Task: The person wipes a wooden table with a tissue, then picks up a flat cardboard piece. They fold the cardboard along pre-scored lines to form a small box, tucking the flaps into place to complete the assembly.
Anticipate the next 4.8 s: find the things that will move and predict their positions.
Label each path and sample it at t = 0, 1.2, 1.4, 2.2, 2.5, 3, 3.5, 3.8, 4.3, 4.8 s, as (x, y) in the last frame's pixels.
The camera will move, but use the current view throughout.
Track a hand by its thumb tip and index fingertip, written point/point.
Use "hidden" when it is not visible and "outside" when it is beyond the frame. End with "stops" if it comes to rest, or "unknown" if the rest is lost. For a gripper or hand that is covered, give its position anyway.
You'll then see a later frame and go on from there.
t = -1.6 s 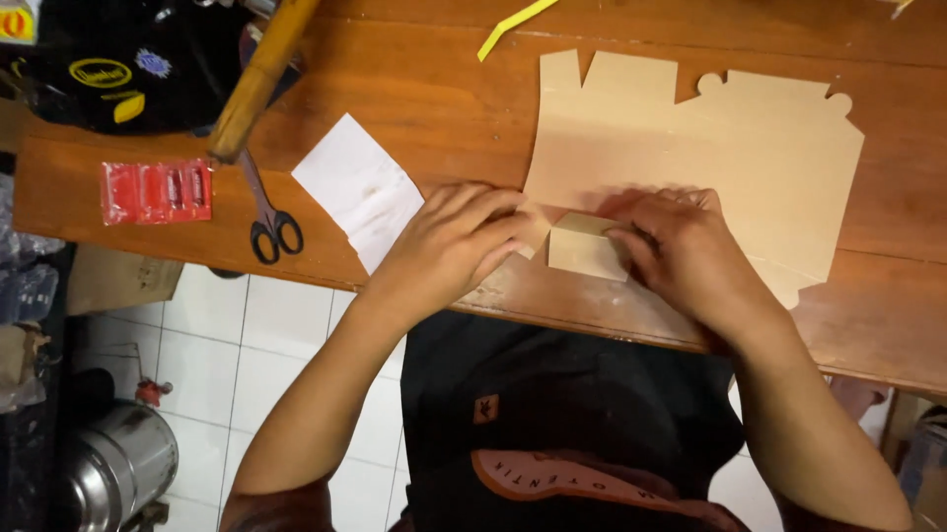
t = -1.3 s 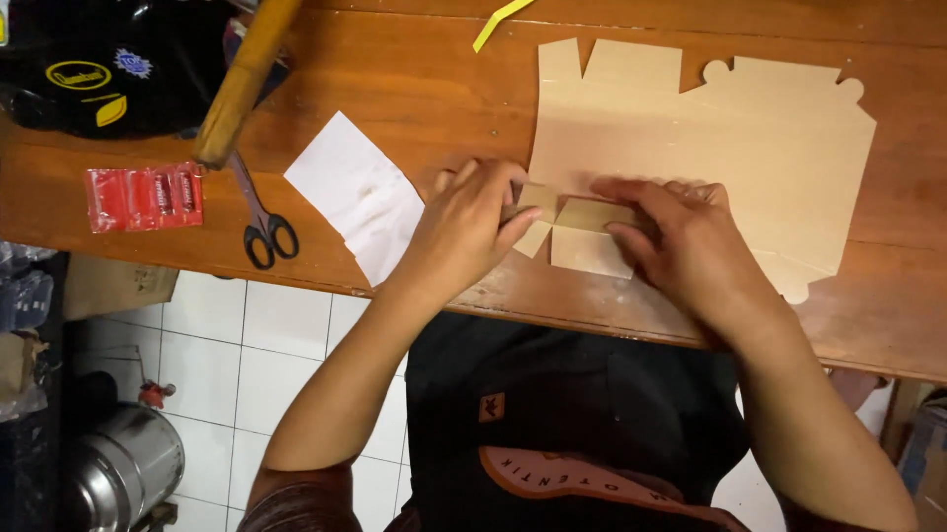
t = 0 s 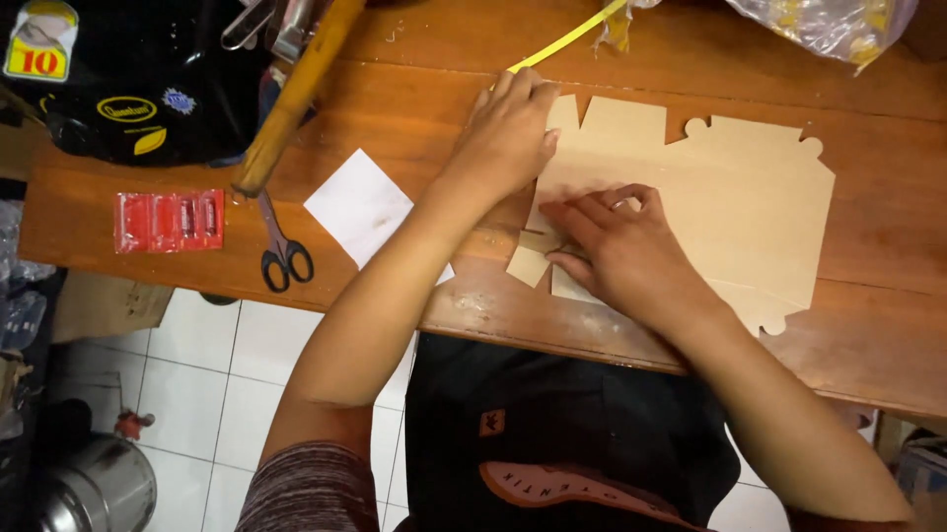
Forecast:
left hand: (554, 136)/(553, 96) (574, 135)/(578, 119) (570, 137)/(594, 91) (591, 160)/(600, 164) (638, 164)/(627, 131) (624, 160)/(670, 139) (634, 163)/(668, 146) (617, 164)/(664, 146) (639, 164)/(683, 150) (705, 215)/(710, 187)
right hand: (548, 254)/(547, 209) (640, 151)/(661, 96) (641, 156)/(675, 116) (674, 165)/(662, 115) (687, 159)/(702, 114) (663, 195)/(678, 160) (746, 167)/(774, 103) (745, 172)/(774, 120) (705, 218)/(753, 169) (805, 169)/(793, 123)

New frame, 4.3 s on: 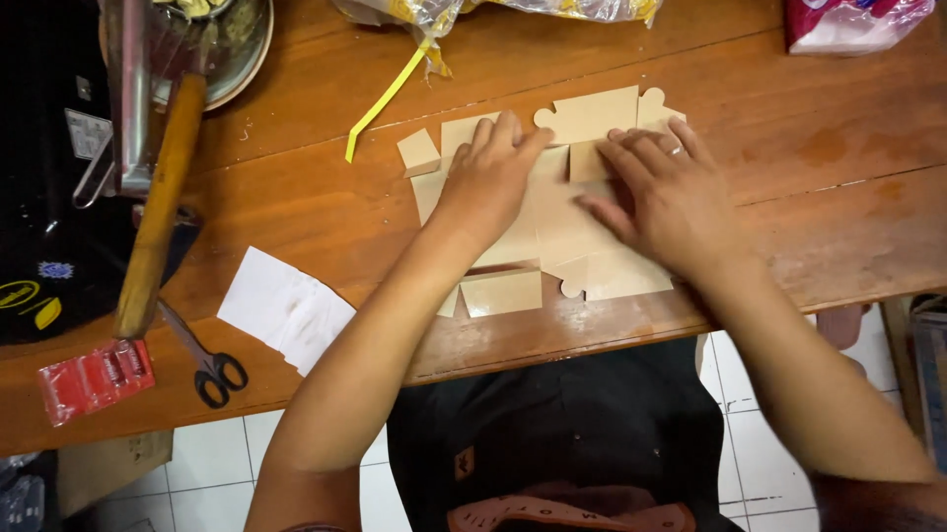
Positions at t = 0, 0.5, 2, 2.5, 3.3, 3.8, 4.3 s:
left hand: (511, 169)/(545, 141) (588, 193)/(583, 165) (526, 262)/(539, 278) (538, 254)/(550, 263) (531, 251)/(548, 237) (577, 269)/(575, 223) (543, 264)/(577, 265)
right hand: (578, 201)/(602, 141) (656, 121)/(630, 84) (602, 309)/(583, 244) (561, 280)/(571, 261) (559, 248)/(570, 161) (632, 315)/(606, 205) (634, 293)/(624, 256)

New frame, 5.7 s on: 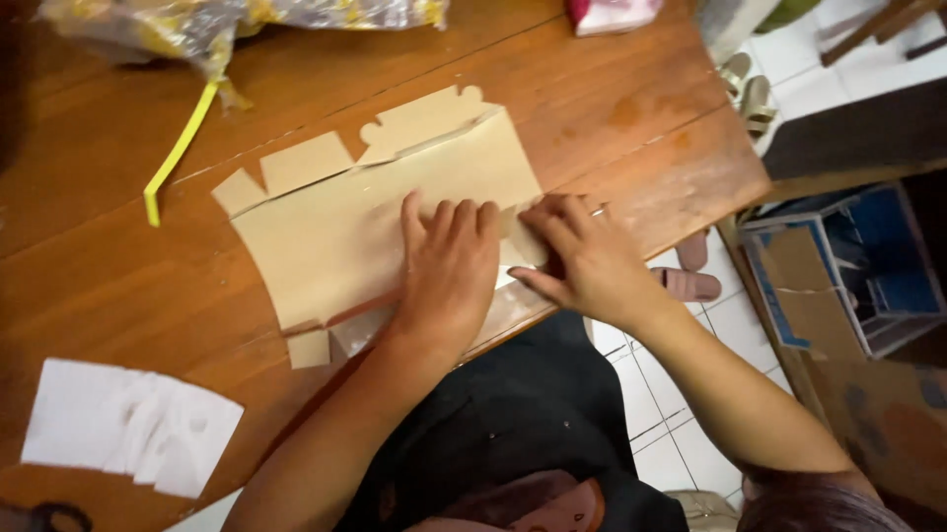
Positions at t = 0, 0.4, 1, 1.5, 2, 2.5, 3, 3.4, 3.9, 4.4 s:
brown die-cut cardboard box blank: (394, 229) (401, 227) (398, 222) (400, 223) (397, 223) (394, 223) (379, 216) (372, 206) (380, 202) (357, 208)
left hand: (489, 236)/(488, 218) (487, 247)/(495, 242) (491, 269)/(495, 256) (544, 297)/(511, 239) (491, 270)/(504, 226) (446, 310)/(459, 273) (357, 339)/(370, 335) (359, 322)/(357, 323) (380, 277)/(323, 245) (427, 325)/(406, 287)
right hand: (516, 275)/(521, 217) (517, 251)/(517, 230) (519, 244)/(519, 237) (521, 235)/(528, 165) (567, 207)/(553, 128) (506, 153)/(507, 149) (531, 244)/(503, 207) (483, 312)/(459, 270) (451, 242)/(454, 193) (445, 300)/(428, 267)

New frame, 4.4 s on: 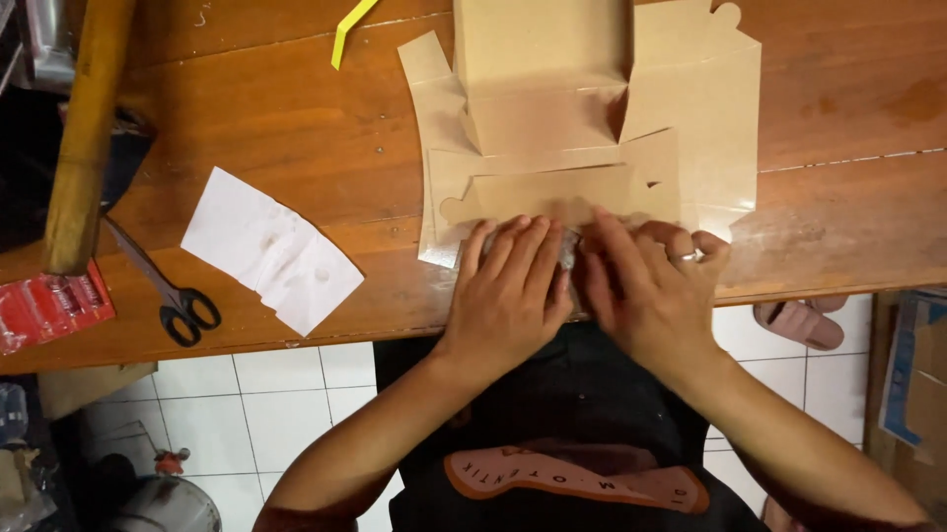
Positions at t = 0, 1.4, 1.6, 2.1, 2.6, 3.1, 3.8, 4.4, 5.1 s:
brown die-cut cardboard box blank: (545, 118) (553, 203) (556, 200) (572, 212) (585, 169) (580, 162) (571, 152) (563, 169) (570, 192)
left hand: (566, 273)/(562, 224) (454, 269)/(493, 236) (431, 284)/(482, 243) (476, 266)/(503, 247) (526, 214)/(483, 177) (561, 213)/(492, 135) (544, 267)/(542, 226) (466, 240)/(419, 177) (464, 257)/(505, 252)
right hand: (594, 254)/(595, 213) (661, 276)/(604, 233) (694, 260)/(645, 203) (724, 257)/(639, 242) (647, 204)/(709, 160) (646, 206)/(700, 163) (603, 227)/(746, 126) (681, 235)/(734, 167) (737, 307)/(678, 223)

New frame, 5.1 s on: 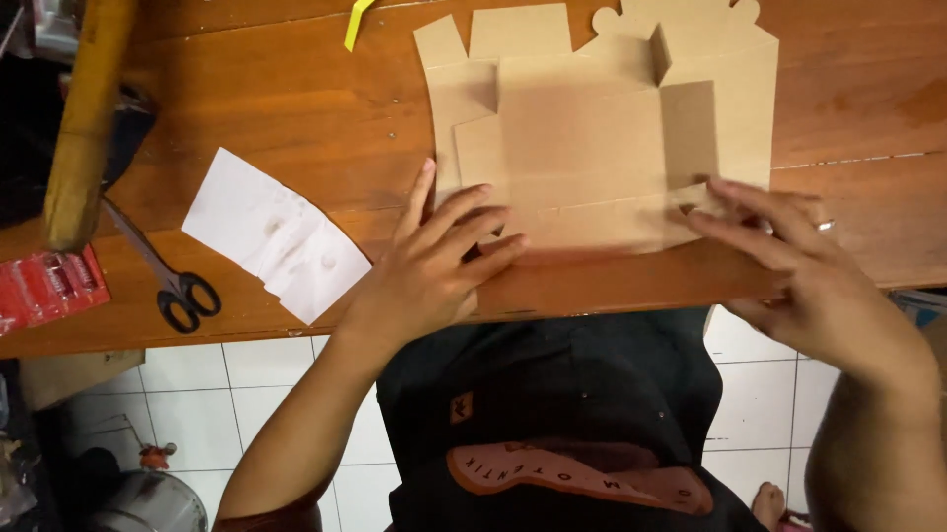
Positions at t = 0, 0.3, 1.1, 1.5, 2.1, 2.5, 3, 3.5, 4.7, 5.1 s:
brown die-cut cardboard box blank: (583, 185) (583, 204) (597, 143) (605, 127) (608, 150) (637, 172) (584, 188) (583, 192) (592, 206) (592, 205)
left hand: (475, 248)/(518, 243) (458, 240)/(525, 222) (531, 178)/(460, 127) (602, 194)/(530, 120) (517, 178)/(457, 115) (456, 197)/(491, 226) (522, 86)/outside (495, 60)/(519, 25) (589, 136)/(588, 84) (540, 138)/(535, 86)
right hand: (744, 303)/(689, 219) (709, 257)/(658, 216) (661, 183)/(719, 132) (596, 179)/(741, 93) (708, 161)/(736, 150) (799, 157)/(799, 176) (698, 78)/outside (651, 52)/(640, 10) (622, 133)/(620, 68) (664, 125)/(714, 39)

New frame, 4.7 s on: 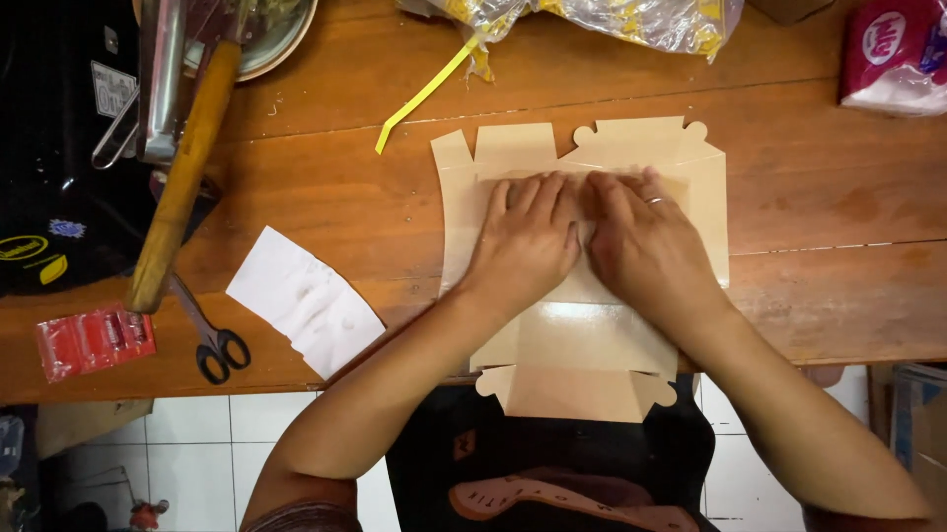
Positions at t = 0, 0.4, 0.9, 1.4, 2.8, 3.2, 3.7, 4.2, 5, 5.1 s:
brown die-cut cardboard box blank: (577, 284) (577, 283) (571, 272) (557, 234) (642, 200) (589, 202) (485, 232) (481, 241) (500, 247) (499, 251)
left hand: (573, 226)/(571, 186) (533, 226)/(528, 186) (496, 182)/(492, 158) (444, 201)/(446, 173) (626, 320)/(623, 330) (539, 284)/(546, 257) (508, 256)/(519, 257) (508, 263)/(530, 238) (518, 276)/(536, 262) (521, 278)/(541, 260)
right hand: (600, 224)/(594, 176) (634, 219)/(666, 159) (641, 195)/(673, 147) (650, 197)/(680, 152) (700, 239)/(713, 249) (644, 260)/(644, 253) (551, 308)/(538, 263) (544, 321)/(530, 283) (602, 307)/(541, 285) (571, 319)/(546, 287)

